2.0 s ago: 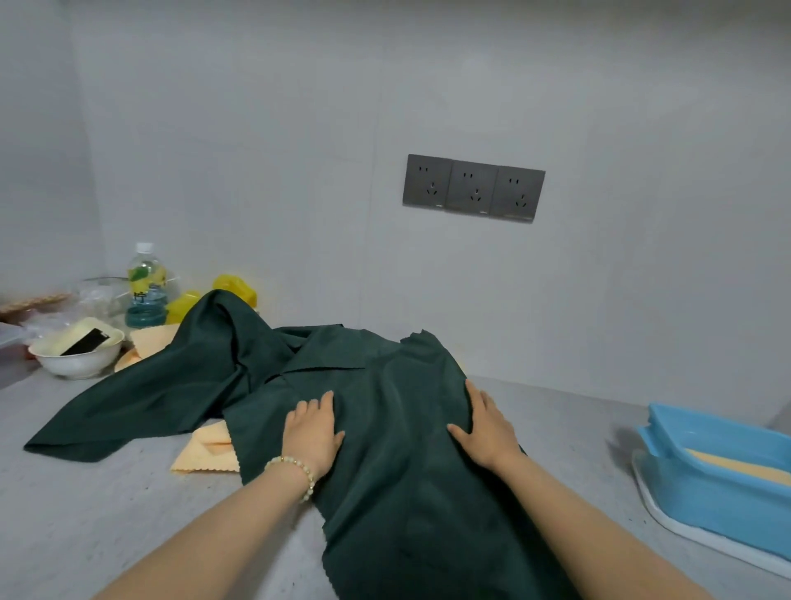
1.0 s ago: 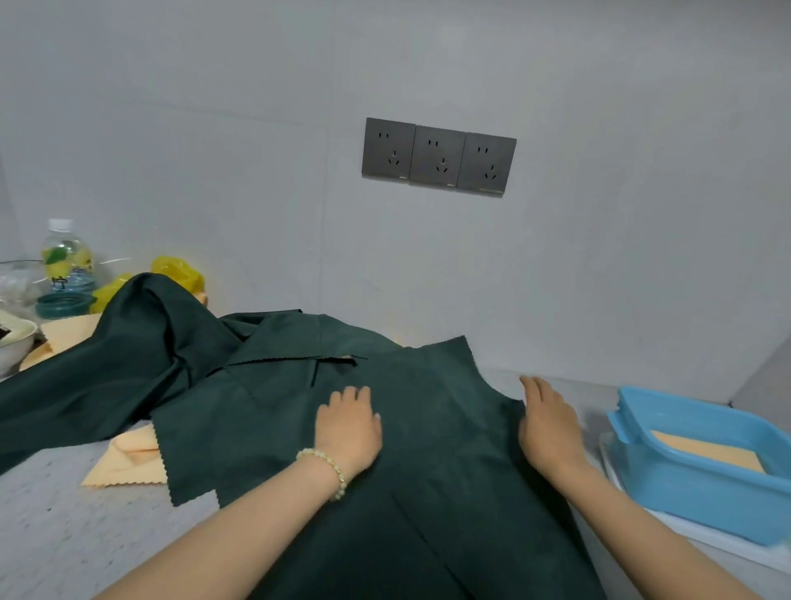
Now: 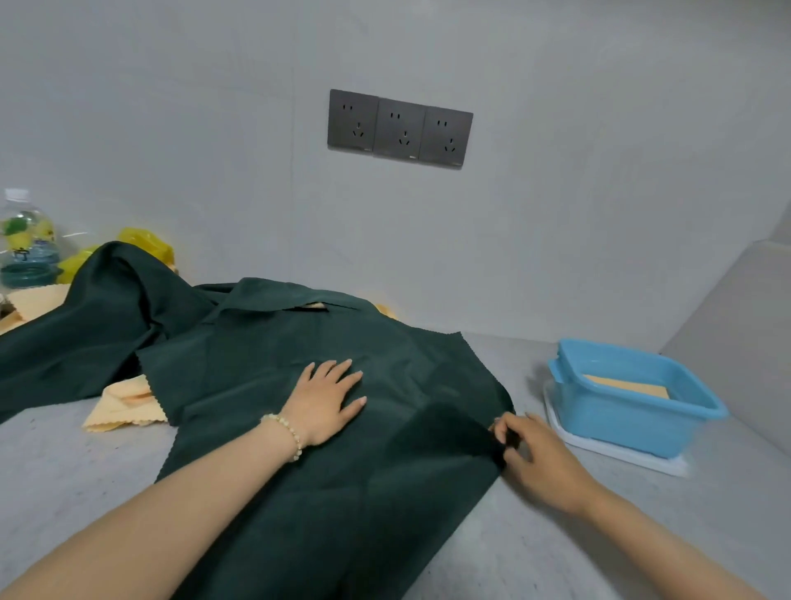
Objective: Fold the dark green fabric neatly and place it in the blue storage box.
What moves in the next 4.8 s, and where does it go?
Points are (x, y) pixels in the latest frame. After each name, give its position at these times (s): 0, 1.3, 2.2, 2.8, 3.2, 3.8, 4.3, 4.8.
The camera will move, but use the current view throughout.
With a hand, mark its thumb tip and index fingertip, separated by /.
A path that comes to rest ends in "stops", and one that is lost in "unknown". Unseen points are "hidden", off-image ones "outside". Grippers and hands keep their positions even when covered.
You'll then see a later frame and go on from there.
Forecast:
dark green fabric: (352, 439) (364, 539) (395, 491) (390, 484) (393, 482) (387, 483) (393, 483) (403, 483)
left hand: (365, 396)/(364, 365) outside (332, 461)/(315, 458) (301, 446)/(277, 446) (307, 439)/(306, 419) (354, 510)/(346, 458) (279, 480)/(261, 436) (343, 395)/(338, 363)
right hand: (510, 453)/(502, 447) outside (485, 485)/(505, 481) (499, 470)/(512, 476) (492, 468)/(498, 452) (388, 515)/(393, 468) (540, 516)/(556, 479) (468, 420)/(472, 382)

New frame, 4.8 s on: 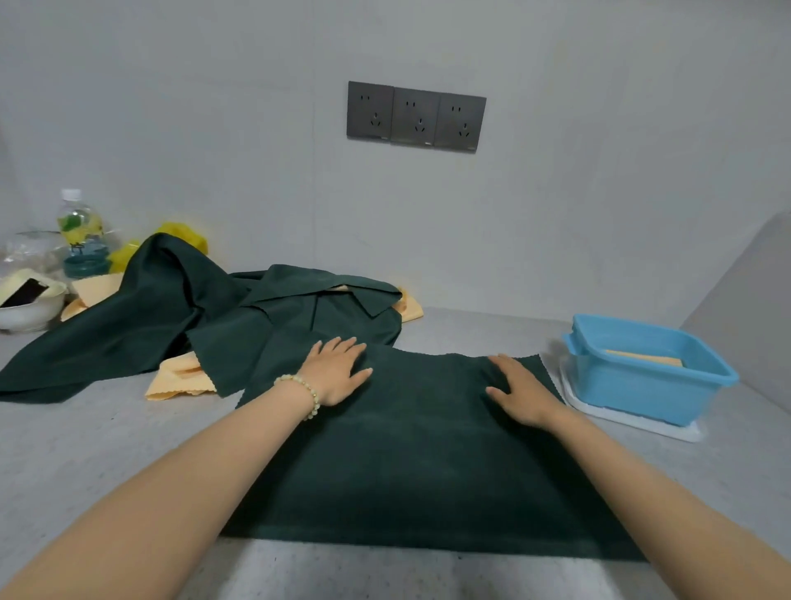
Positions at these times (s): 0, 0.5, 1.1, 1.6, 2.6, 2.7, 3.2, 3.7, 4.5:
dark green fabric: (426, 445) (424, 425) (426, 455) (424, 486) (425, 487) (427, 483) (416, 484) (428, 482) (400, 454)
left hand: (370, 367)/(363, 339) (364, 348)/(361, 335) (351, 379)/(358, 365) (338, 513)/(357, 493) (376, 433)/(386, 412) (392, 428)/(397, 401) (393, 449)/(388, 412) (329, 443)/(320, 405) (392, 434)/(398, 417)
right hand: (485, 388)/(489, 355) (483, 370)/(486, 358) (518, 388)/(519, 389) (568, 517)/(550, 499) (505, 451)/(490, 434) (464, 430)/(454, 403) (422, 461)/(427, 423) (540, 460)/(545, 429) (441, 475)/(420, 464)

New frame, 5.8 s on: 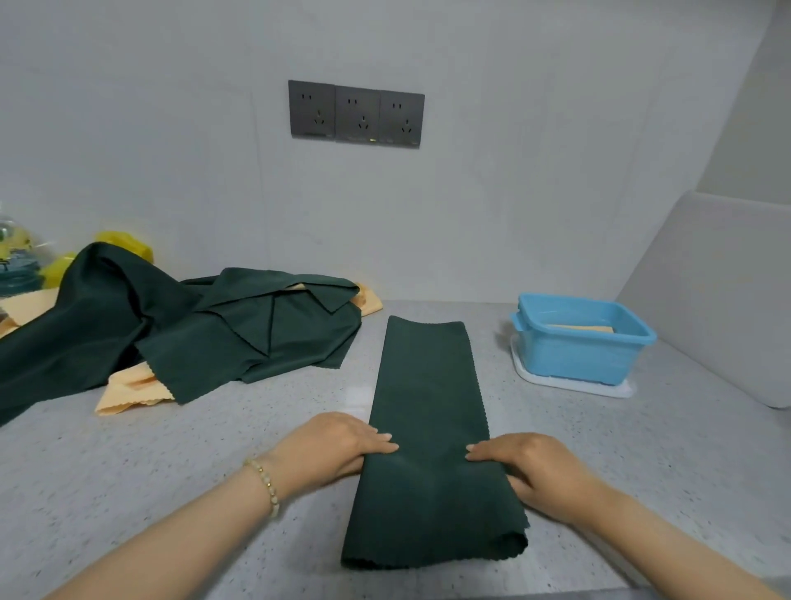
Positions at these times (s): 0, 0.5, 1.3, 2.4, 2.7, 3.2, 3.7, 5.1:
dark green fabric: (430, 439) (426, 381) (419, 378) (423, 423) (422, 412) (426, 410) (420, 381) (411, 390)
left hand: (373, 450)/(403, 438) (383, 405)/(361, 424) (412, 392)/(405, 366) (404, 508)/(413, 429) (372, 452)/(407, 416) (364, 457)/(405, 416) (386, 394)/(362, 408) (398, 370)/(388, 348)
right hand: (485, 471)/(463, 460) (476, 404)/(485, 419) (428, 388)/(427, 367) (481, 503)/(468, 428) (475, 463)/(456, 411) (467, 463)/(454, 423) (454, 389)/(485, 396) (414, 370)/(419, 350)

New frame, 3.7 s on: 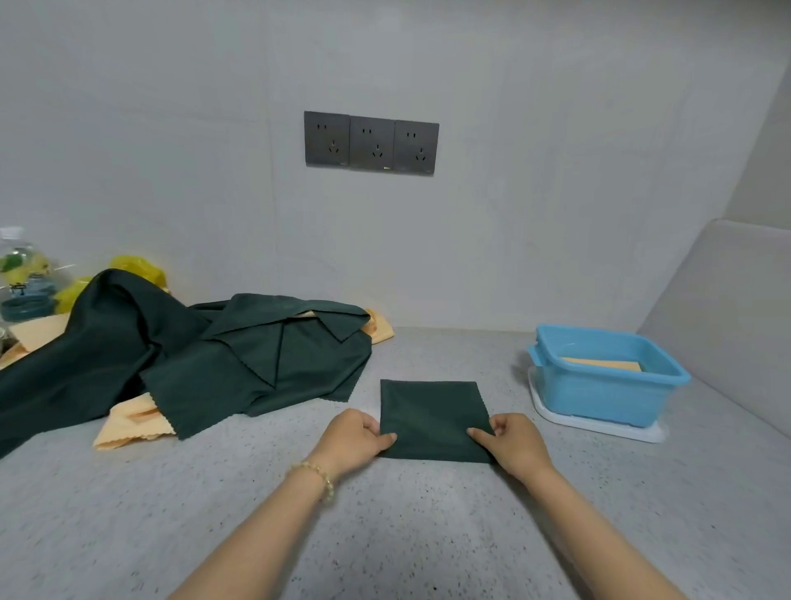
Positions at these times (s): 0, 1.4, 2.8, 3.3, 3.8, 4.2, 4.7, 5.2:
dark green fabric: (433, 421) (422, 424) (436, 476) (432, 446) (430, 446) (422, 444) (415, 444) (438, 443)
left hand: (396, 434)/(370, 449) (409, 405)/(399, 380) (394, 533)/(393, 466) (387, 449)/(373, 474) (386, 437)/(353, 468) (383, 436)/(358, 465) (401, 435)/(398, 404) (399, 432)/(394, 404)
right hand: (468, 428)/(503, 439) (425, 406)/(431, 383) (498, 514)/(477, 467) (483, 454)/(491, 472) (485, 441)/(495, 447) (416, 434)/(414, 409) (419, 435)/(412, 411) (465, 433)/(465, 406)

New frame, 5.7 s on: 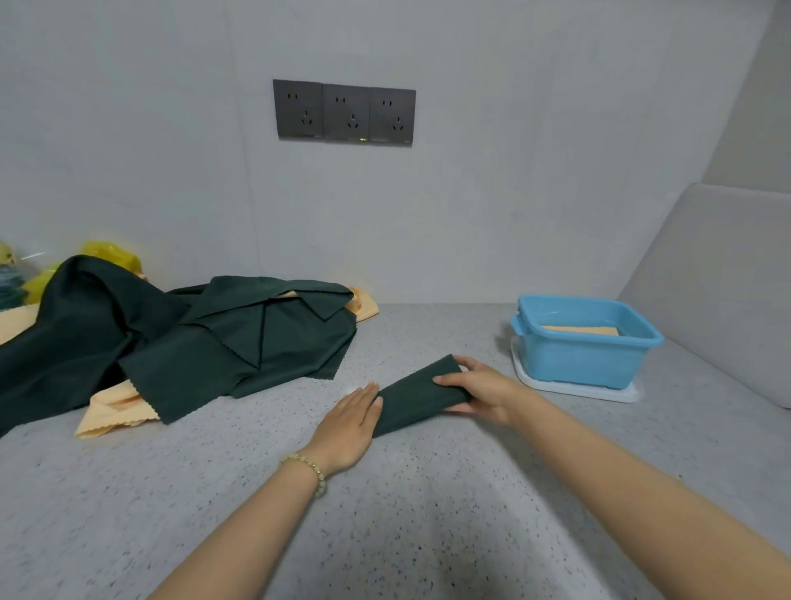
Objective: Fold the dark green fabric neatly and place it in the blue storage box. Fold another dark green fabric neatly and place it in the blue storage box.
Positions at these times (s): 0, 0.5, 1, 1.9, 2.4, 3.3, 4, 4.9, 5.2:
dark green fabric: (412, 397) (538, 286) (581, 324) (582, 331) (574, 336) (582, 329) stops
dark green fabric: (251, 334) (251, 334) (251, 334) (251, 334) (251, 334) (258, 345) (290, 360) (356, 370) (368, 407)
left hand: (381, 400)/(377, 381) (497, 286)/(499, 282) (560, 311)/(558, 299) (552, 315)/(556, 312) (563, 324)/(547, 335) (283, 344)/(263, 306) (243, 286)/(246, 279) (363, 349)/(350, 306) (332, 386)/(311, 352)
right hand: (430, 380)/(436, 363) (577, 280)/(586, 249) (619, 311)/(616, 305) (606, 317)/(602, 321) (584, 325)/(582, 332) (350, 340)/(349, 314) (316, 275)/(312, 288) (493, 351)/(498, 375) (435, 366)/(428, 356)

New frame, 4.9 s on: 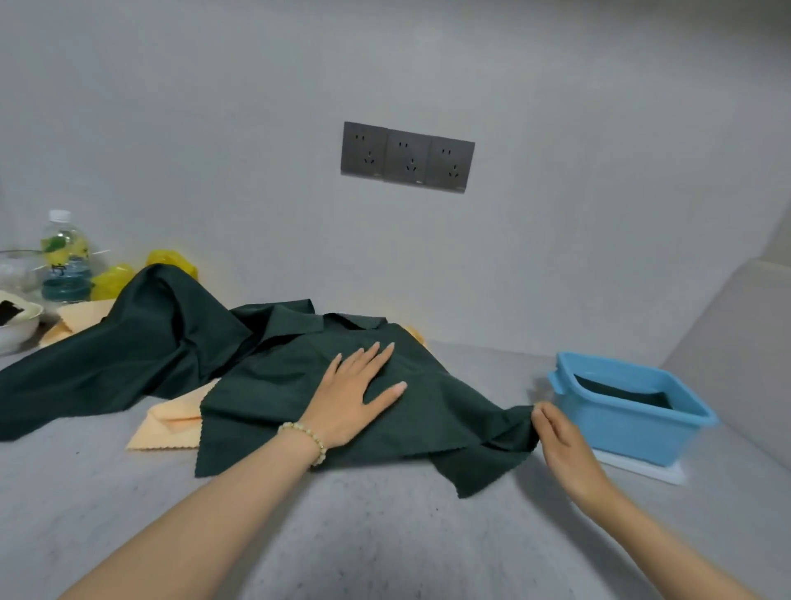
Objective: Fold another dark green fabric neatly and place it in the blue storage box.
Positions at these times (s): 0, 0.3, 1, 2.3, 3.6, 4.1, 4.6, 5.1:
dark green fabric: (377, 402) (383, 443) (331, 392) (340, 514) (400, 424) (406, 458) (395, 462) (390, 451)
left hand: (401, 386)/(391, 339) (360, 418)/(343, 380) (313, 376)/(304, 346) (363, 418)/(360, 382) (407, 408)/(399, 378) (400, 447)/(396, 407) outside/(401, 493) (332, 534)/(374, 491)
right hand: (532, 407)/(536, 434) (469, 414)/(463, 401) (358, 389)/(367, 370) (377, 528)/(360, 509) (442, 377)/(444, 356) (467, 431)/(466, 404) outside/(420, 516) (489, 559)/(441, 513)

